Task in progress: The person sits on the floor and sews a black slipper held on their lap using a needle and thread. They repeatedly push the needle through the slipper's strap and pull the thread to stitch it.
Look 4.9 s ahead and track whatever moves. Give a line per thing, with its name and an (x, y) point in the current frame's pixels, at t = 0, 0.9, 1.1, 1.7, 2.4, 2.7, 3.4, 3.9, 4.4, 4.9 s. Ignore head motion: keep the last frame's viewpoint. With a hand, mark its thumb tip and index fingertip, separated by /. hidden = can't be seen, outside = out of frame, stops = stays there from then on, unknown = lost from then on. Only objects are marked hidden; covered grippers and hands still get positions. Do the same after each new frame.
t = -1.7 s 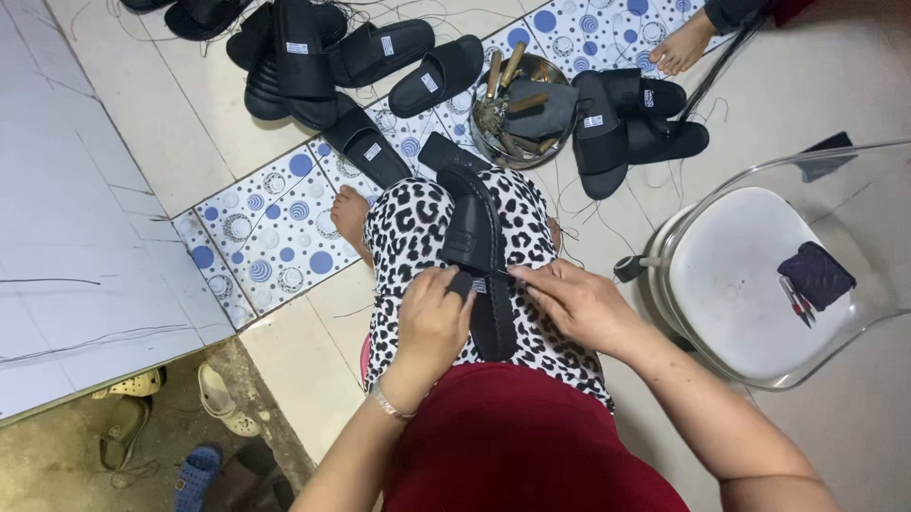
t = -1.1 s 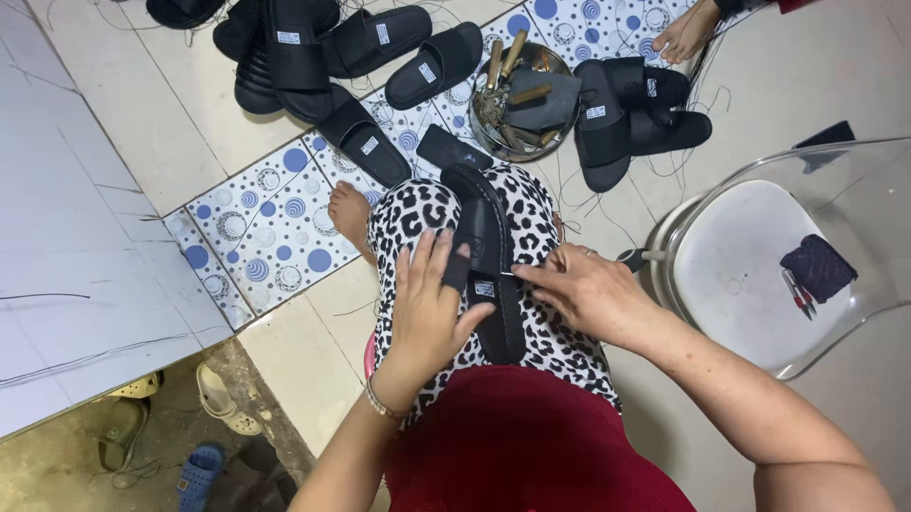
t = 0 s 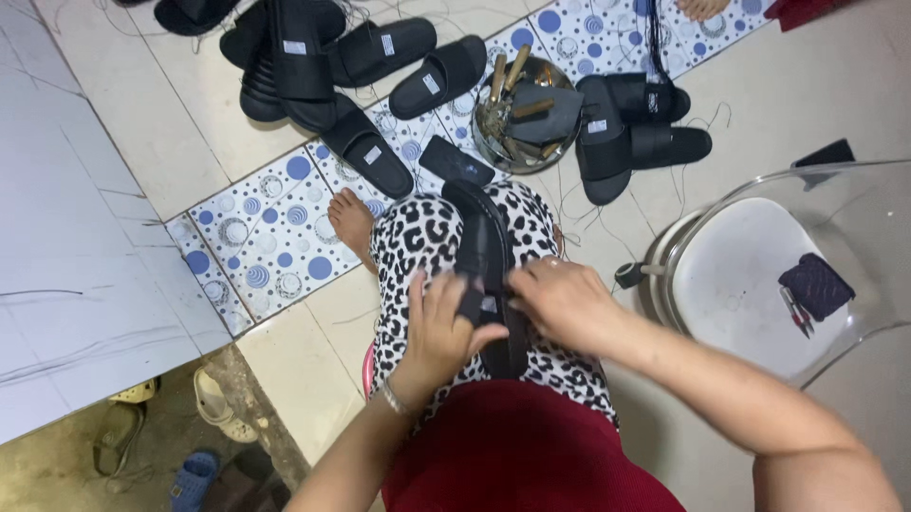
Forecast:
wooden-handled stitching awl: (538, 292) (548, 297) (548, 297) (536, 288) (538, 293) (541, 289) (529, 294) (529, 286) (626, 301) (564, 299)
black sewing thread: hidden (611, 305) (615, 284) hidden hidden hidden hidden hidden (554, 297) (525, 297)
left hand: (509, 333)/(471, 313) (494, 330)/(480, 345) (473, 345)/(448, 365) (474, 315)/(469, 315) (488, 302)/(482, 304) (481, 309)/(479, 313) (499, 317)/(492, 317) (486, 310)/(475, 287) (462, 314)/(460, 315) (444, 323)/(438, 350)
right hand: (521, 296)/(511, 289) (732, 322)/(732, 323) (720, 286)/(717, 266) (520, 290)/(510, 284) (537, 306)/(531, 307) (555, 300)/(545, 302) (535, 308)/(536, 311) (522, 290)/(515, 293) (592, 310)/(592, 279) (537, 307)/(543, 291)

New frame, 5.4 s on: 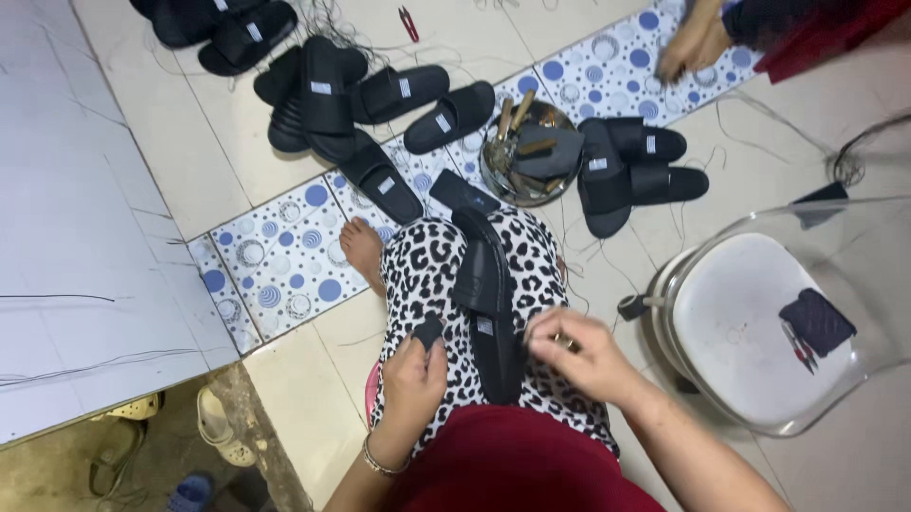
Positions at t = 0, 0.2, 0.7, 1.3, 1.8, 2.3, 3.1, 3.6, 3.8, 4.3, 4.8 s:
black slide slipper: (487, 303) (487, 303) (487, 303) (487, 303) (487, 303) (487, 303) (488, 293) (483, 289) (483, 289) (499, 364) (499, 355)
wooden-handled stitching awl: (562, 340) (557, 366) (692, 289) (562, 328) (556, 322) (626, 300) (541, 308) (526, 300) (519, 290) (537, 340) (532, 322)
black sewing thread: (520, 327) (520, 347) (599, 283) (523, 317) (519, 319) (577, 299) hidden hidden hidden hidden hidden
left hand: (437, 343)/(432, 358) (434, 344)/(427, 357) (332, 349)/(334, 342) (507, 398)/(490, 397) (492, 355)/(462, 369) (353, 363)/(368, 351) (504, 355)/(474, 275) (507, 339)/(471, 269) (504, 340)/(468, 265) (465, 397)/(442, 417) (484, 356)/(477, 330)
right hand: (532, 345)/(530, 347) (525, 373)/(539, 376) (687, 261)/(675, 262) (533, 335)/(530, 318) (523, 308)/(549, 333) (612, 282)/(625, 250) (545, 315)/(519, 306) (531, 326)/(516, 304) (506, 303)/(499, 284) (525, 357)/(507, 326) (528, 343)/(513, 320)

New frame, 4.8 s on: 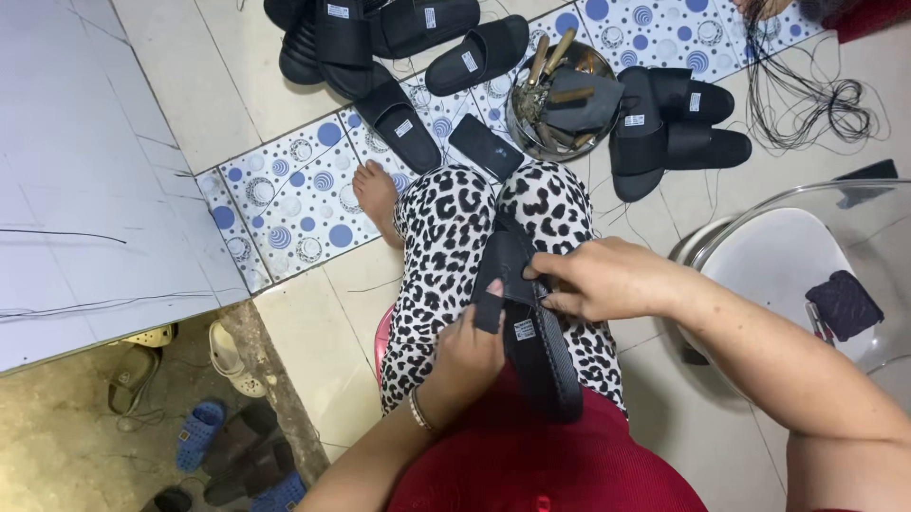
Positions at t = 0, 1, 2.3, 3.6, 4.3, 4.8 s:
black slide slipper: (521, 316) (538, 284) (538, 284) (538, 284) (531, 270) (539, 274)
wooden-handled stitching awl: (558, 284) (649, 292) (811, 270) (588, 294) (578, 279) (562, 281)
black sewing thread: hidden (581, 299) (653, 274) (541, 283) hidden hidden
left hand: (502, 315)/(497, 288) (424, 304)/(419, 287) (454, 349)/(456, 342) (284, 282)/(298, 304) (537, 327)/(503, 241) (540, 322)/(502, 241)
right hand: (552, 306)/(537, 281) (615, 298)/(604, 307) (801, 250)/(796, 260) (554, 284)/(571, 313) (581, 296)/(553, 280) (537, 310)/(545, 278)

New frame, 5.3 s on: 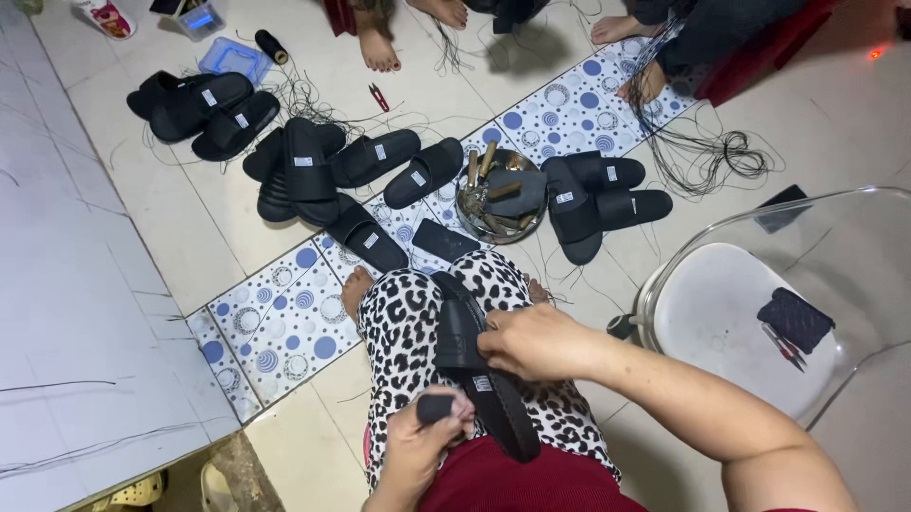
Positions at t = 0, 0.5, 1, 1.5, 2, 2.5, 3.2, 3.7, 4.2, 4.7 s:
wooden-handled stitching awl: (505, 337) (609, 314) (542, 365) (567, 387) (551, 395) (589, 307) (566, 331) (540, 353) (534, 360) (591, 331)
black sewing thread: hidden (546, 332) (501, 363) (520, 390) (514, 395) (542, 333) (520, 340) (500, 358) (499, 359) (549, 328)
left hand: (459, 419)/(464, 411) (465, 397)/(435, 352) (419, 398)/(398, 365) (391, 395)/(389, 372) (405, 398)/(395, 380) (347, 399)/(346, 398) (449, 412)/(431, 438) (463, 399)/(428, 421) (477, 420)/(456, 446) (337, 409)/(320, 390)
right hand: (494, 366)/(491, 352) (582, 324)/(583, 320) (514, 383)/(522, 389) (537, 400)/(532, 400) (521, 417)/(521, 415) (572, 297)/(565, 293) (542, 329)/(532, 318) (509, 354)/(535, 369) (508, 352)/(534, 369) (584, 317)/(581, 271)

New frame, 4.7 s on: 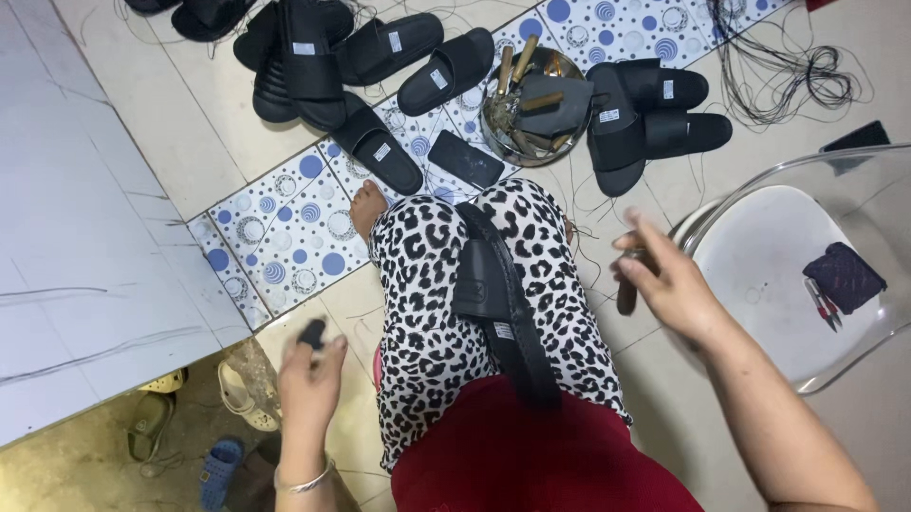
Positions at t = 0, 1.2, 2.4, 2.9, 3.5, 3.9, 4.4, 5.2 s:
wooden-handled stitching awl: (629, 280) (567, 302) (557, 295) (559, 300) (564, 304) (576, 323) (545, 311) (562, 327)
black sewing thread: (584, 273) (526, 306) hidden hidden (528, 300) (529, 321) (511, 301) (519, 319)
left hand: (344, 340)/(325, 317) (487, 413)/(493, 422) (526, 356)/(476, 265) (522, 355)/(468, 277) (481, 368)/(453, 388) (447, 331)/(412, 283) (473, 387)/(446, 410) (411, 377)/(419, 369)
right hand: (625, 264)/(629, 210) (535, 305)/(546, 308) (553, 309)/(533, 297) (540, 302)/(530, 286) (539, 305)/(529, 306) (537, 325)/(559, 342) (522, 293)/(532, 325) (544, 320)/(542, 341)

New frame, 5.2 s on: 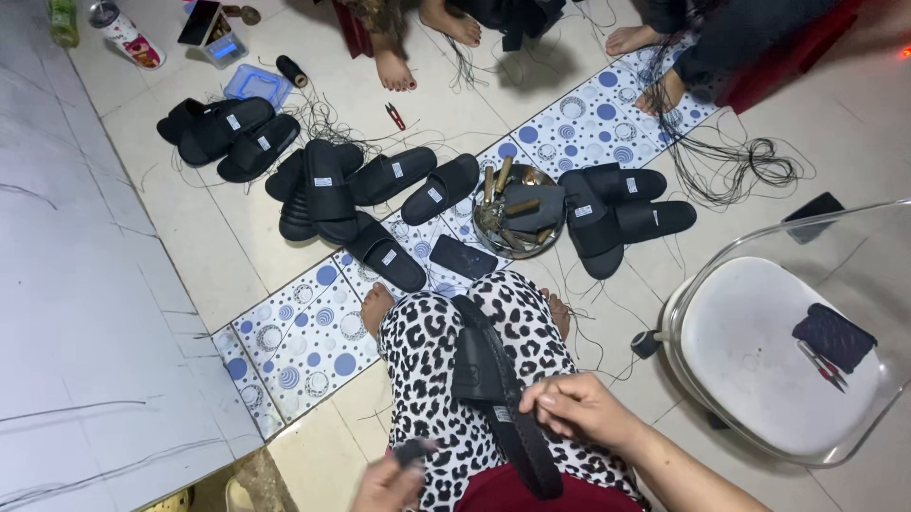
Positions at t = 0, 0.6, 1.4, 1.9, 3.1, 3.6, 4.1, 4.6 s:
wooden-handled stitching awl: (558, 404) (571, 369) (544, 374) (527, 371) (548, 371) (577, 379) (566, 390) (548, 394)
black sewing thread: (520, 401) hidden hidden hidden hidden (529, 380) (535, 392) (525, 397)
left hand: (423, 470)/(430, 461) (486, 416)/(429, 350) (525, 428)/(481, 347) (514, 428)/(466, 374) (495, 418)/(485, 387) (416, 417)/(417, 398) (462, 427)/(443, 458) (455, 423)/(437, 452)
right hand: (541, 399)/(542, 420) (570, 381)/(543, 356) (554, 380)/(530, 381) (511, 390)/(515, 377) (533, 391)/(539, 380) (556, 394)/(560, 406) (559, 379)/(546, 378) (536, 387)/(529, 369)

